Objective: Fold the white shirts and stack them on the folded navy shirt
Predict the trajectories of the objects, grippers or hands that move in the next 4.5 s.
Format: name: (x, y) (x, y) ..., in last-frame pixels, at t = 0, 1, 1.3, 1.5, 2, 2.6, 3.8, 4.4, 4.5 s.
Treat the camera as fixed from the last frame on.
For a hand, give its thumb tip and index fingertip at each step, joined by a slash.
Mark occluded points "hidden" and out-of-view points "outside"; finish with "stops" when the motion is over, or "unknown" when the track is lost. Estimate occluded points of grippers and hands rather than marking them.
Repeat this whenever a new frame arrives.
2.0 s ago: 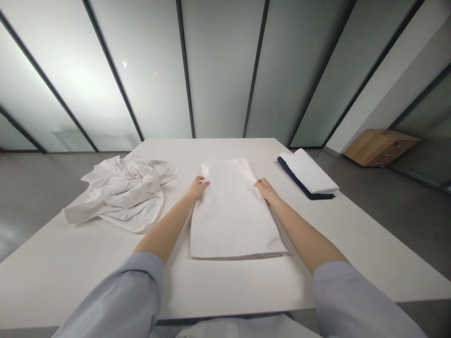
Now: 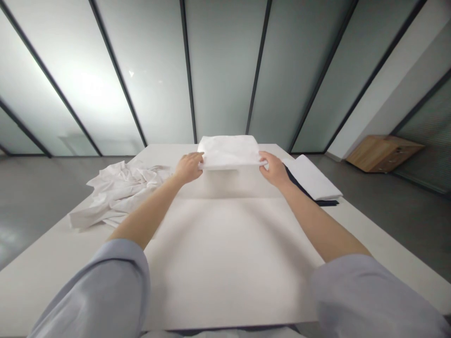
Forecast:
white shirt: (229, 153) (225, 194) (223, 191) (222, 190) (221, 193) (222, 195) (314, 164) (317, 173) (317, 173)
left hand: (199, 172)/(204, 164) (199, 206)/(205, 197) (198, 192)/(196, 195) (196, 187)/(195, 192) (211, 195)/(209, 186) (195, 189)/(189, 181) (199, 192)/(193, 180) (200, 197)/(199, 192) (200, 197)/(200, 192)
right hand: (261, 168)/(256, 158) (251, 208)/(245, 199) (249, 192)/(247, 195) (246, 190)/(246, 191) (234, 193)/(230, 188) (230, 197)/(234, 194) (319, 164)/(331, 164) (287, 178)/(286, 173) (265, 189)/(262, 186)

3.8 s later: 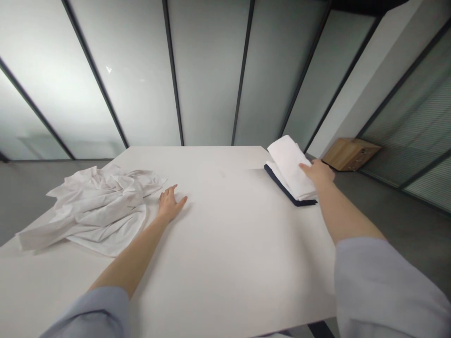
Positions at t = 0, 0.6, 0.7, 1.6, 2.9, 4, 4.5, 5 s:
white shirt: (294, 166) (296, 180) stops
white shirt: (92, 204) (92, 204) (92, 204) hidden (203, 193) (217, 230) (214, 229) (219, 227)
left hand: (184, 198)/(177, 186) (184, 202)/(184, 197) (185, 203)/(184, 197) unknown
right hand: (299, 166)/(309, 166) (270, 180)/(270, 175) (250, 191)/(248, 188) (240, 199)/(237, 198) (242, 207)/(236, 197) (234, 197)/(234, 200) (213, 210)/(213, 199) (278, 163)/(272, 162)

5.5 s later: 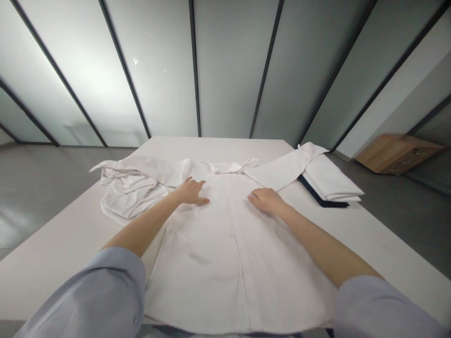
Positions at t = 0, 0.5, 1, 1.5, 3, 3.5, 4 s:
white shirt: (233, 235) (227, 239) (232, 238) (230, 216) (227, 221) stops
left hand: (209, 201)/(206, 183) (212, 173)/(213, 161) (220, 195)/(211, 189) (219, 191)/(212, 181) (212, 189)/(207, 184) unknown
right hand: (249, 199)/(250, 197) (237, 168)/(236, 164) (237, 201)/(240, 195) (236, 186)/(239, 179) (286, 155)/(285, 145) (239, 194)/(237, 185) (249, 185)/(249, 180)

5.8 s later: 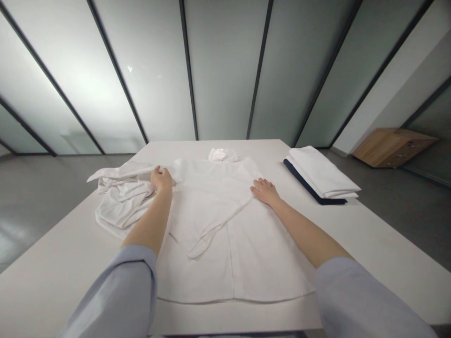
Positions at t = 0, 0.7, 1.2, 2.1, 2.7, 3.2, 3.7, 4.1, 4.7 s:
white shirt: (227, 223) (227, 224) (227, 223) (231, 222) (227, 222) (228, 222) (229, 236) stops
left hand: (165, 168)/(163, 164) (220, 198)/(223, 194) unknown
right hand: (252, 188)/(253, 182) (216, 177)/(214, 170) (220, 184)/(214, 180) (259, 195)/(257, 193) (263, 205)/(258, 201) (256, 198)/(253, 192) (258, 196)/(258, 190) (256, 198)/(255, 191) (246, 190)/(250, 188)

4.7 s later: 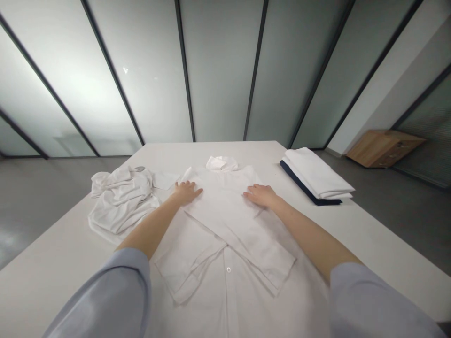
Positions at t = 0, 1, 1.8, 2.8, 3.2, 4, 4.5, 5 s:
white shirt: (227, 241) (229, 257) (229, 262) (226, 235) (226, 209) (223, 191) (221, 186) (222, 186)
left hand: (202, 189)/(195, 185) (206, 181)/(204, 176) (200, 188)/(203, 188) (223, 190)/(215, 181) (223, 197)/(216, 191) (218, 202)/(211, 201) (224, 230)/(223, 208) (199, 214)/(213, 202)
right hand: (244, 193)/(248, 190) (239, 180)/(240, 176) (243, 185)/(239, 186) (226, 197)/(228, 192) (228, 192)/(231, 184) (237, 203)/(238, 202) (234, 205)/(233, 198) (244, 215)/(234, 205)

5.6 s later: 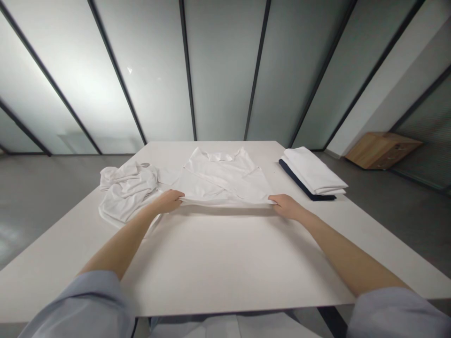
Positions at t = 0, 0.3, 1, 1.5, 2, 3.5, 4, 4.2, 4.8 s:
white shirt: (223, 179) (231, 191) (228, 203) (226, 191) (227, 191) (222, 204) (220, 202) (223, 200) (227, 192)
left hand: (177, 203)/(182, 206) (181, 174)/(181, 177) (182, 183)/(185, 185) (199, 170)/(197, 162) (214, 186)/(211, 177) (219, 180)/(213, 175) (204, 178)/(195, 170) (203, 177)/(195, 167) (207, 170)/(206, 168)
right hand: (276, 207)/(269, 208) (289, 171)/(284, 175) (276, 181)/(275, 186) (253, 166)/(256, 159) (245, 189)/(250, 182) (243, 185)/(249, 191) (247, 186)/(250, 179) (252, 184)/(255, 175) (255, 173)/(249, 168)

